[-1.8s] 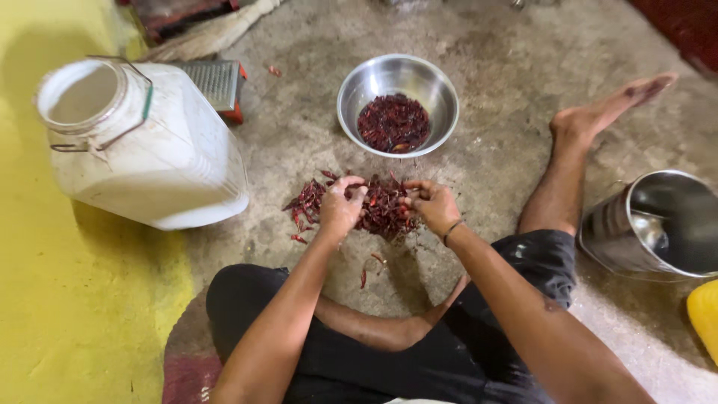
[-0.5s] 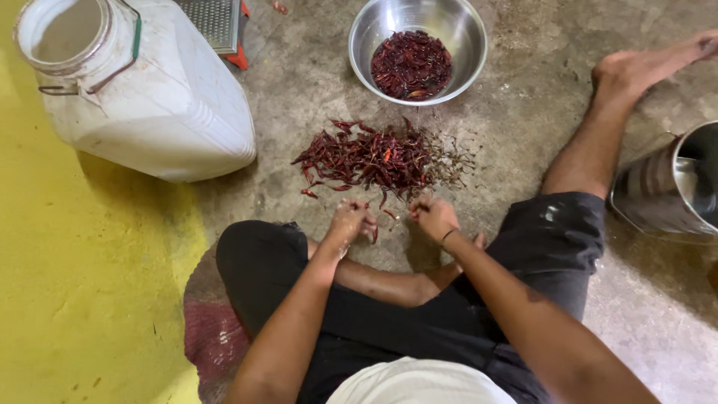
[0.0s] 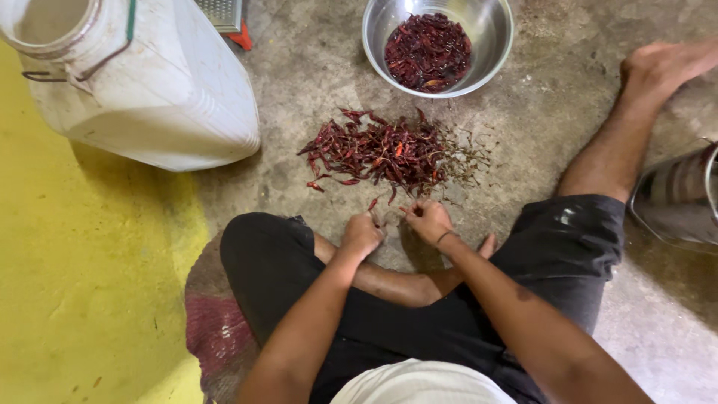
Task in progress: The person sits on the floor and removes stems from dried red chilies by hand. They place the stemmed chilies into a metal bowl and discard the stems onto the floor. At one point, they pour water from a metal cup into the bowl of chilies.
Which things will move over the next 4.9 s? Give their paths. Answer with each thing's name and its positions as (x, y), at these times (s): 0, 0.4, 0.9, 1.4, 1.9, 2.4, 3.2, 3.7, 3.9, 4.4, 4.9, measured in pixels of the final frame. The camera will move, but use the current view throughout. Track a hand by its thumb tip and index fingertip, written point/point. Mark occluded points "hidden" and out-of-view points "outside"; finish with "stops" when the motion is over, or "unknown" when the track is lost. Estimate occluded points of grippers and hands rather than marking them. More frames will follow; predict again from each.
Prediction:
small bunch of dried red chilies: (376, 228) (389, 216) (361, 196) (373, 208) (384, 218) (399, 222) (393, 216) (408, 213) (414, 214) (348, 182) (347, 183)
left hand: (382, 227)/(376, 226) (384, 205)/(392, 199) (369, 196)/(365, 197) (368, 202)/(364, 203) (388, 206)/(389, 202) (401, 216)/(402, 211) (400, 212)/(398, 196) (409, 217)/(414, 196) (414, 219)/(424, 198) (348, 171)/(358, 161) (345, 165)/(348, 175)
right hand: (407, 214)/(410, 216) (402, 221)/(402, 220) (468, 197)/(475, 185) (386, 194)/(395, 187) (414, 216)/(412, 207) (411, 216)/(411, 214) (434, 202)/(427, 194) (413, 205)/(412, 209) (420, 205)/(416, 209) (459, 176)/(459, 167) (379, 159)/(374, 132)

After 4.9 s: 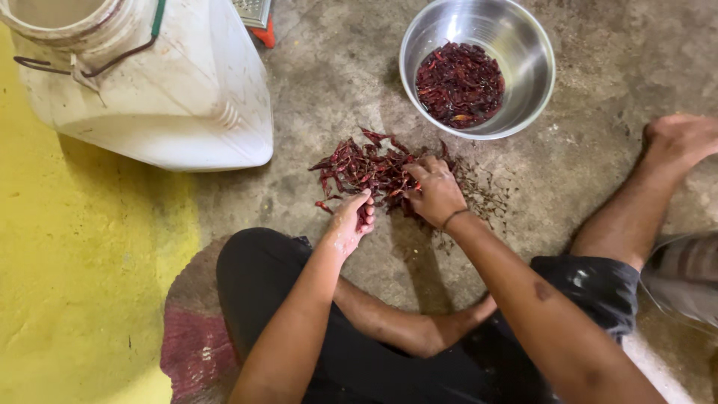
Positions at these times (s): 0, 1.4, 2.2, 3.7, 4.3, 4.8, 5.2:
small bunch of dried red chilies: (366, 212) (413, 238) (422, 237) (383, 243) (412, 238) (426, 240) (432, 248)
left hand: (366, 191)/(368, 203) (417, 230)/(420, 228) (427, 226)/(428, 225) (385, 222)/(393, 227) (418, 225)/(422, 217) (447, 230)/(443, 226) (439, 231)/(444, 226)
right hand: (406, 193)/(405, 163) (433, 237)/(431, 229) (445, 232)/(440, 232) (434, 211)/(442, 205) (431, 229)/(428, 229) (450, 228)/(451, 221) (476, 236)/(468, 235)

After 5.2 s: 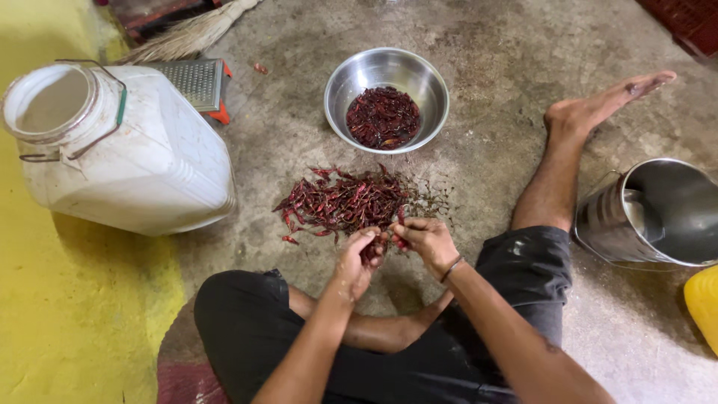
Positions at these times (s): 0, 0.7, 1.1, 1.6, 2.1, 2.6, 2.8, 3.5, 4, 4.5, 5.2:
small bunch of dried red chilies: (371, 249) (379, 263) (378, 266) (362, 235) (370, 182) hidden hidden hidden hidden hidden hidden
handful of dried red chilies: hidden hidden hidden hidden hidden hidden hidden (291, 158) (317, 198) (333, 194) (355, 204)
left hand: (371, 233)/(377, 228) (387, 246)/(392, 254) (393, 254)/(393, 265) (373, 222)/(378, 228) (379, 163)/(383, 167) (455, 201)/(459, 218) (450, 296)/(451, 297) (368, 249)/(392, 254) (337, 207)/(301, 187) (344, 202)/(329, 190) (359, 215)/(359, 197)
right hand: (400, 228)/(395, 229) (399, 243)/(392, 240) (401, 245)/(398, 250) (430, 203)/(432, 211) (433, 217)/(435, 215) (434, 224)/(437, 214) (434, 225)/(435, 220) (423, 221)/(426, 217) (418, 222)/(421, 220) (417, 217)/(418, 212) (389, 222)/(386, 215)

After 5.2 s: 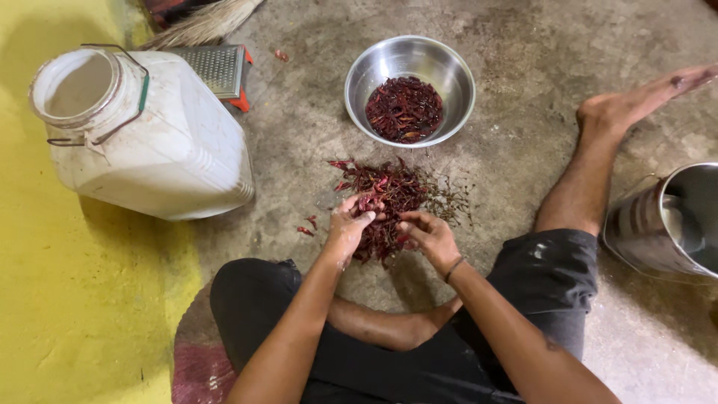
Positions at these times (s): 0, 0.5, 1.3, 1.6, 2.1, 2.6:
handful of dried red chilies: (369, 205) (368, 222) (390, 237) (400, 238) stops
left hand: (373, 216)/(374, 197) (373, 217)/(374, 210) (397, 228)/(403, 232) (406, 234)/(409, 234) (411, 243)/(414, 245) (401, 226)/(405, 226)
right hand: (404, 225)/(401, 218) (395, 219)/(395, 217) (414, 224)/(411, 213) (433, 210)/(432, 202) (418, 217)/(415, 218) (418, 218)/(415, 218)

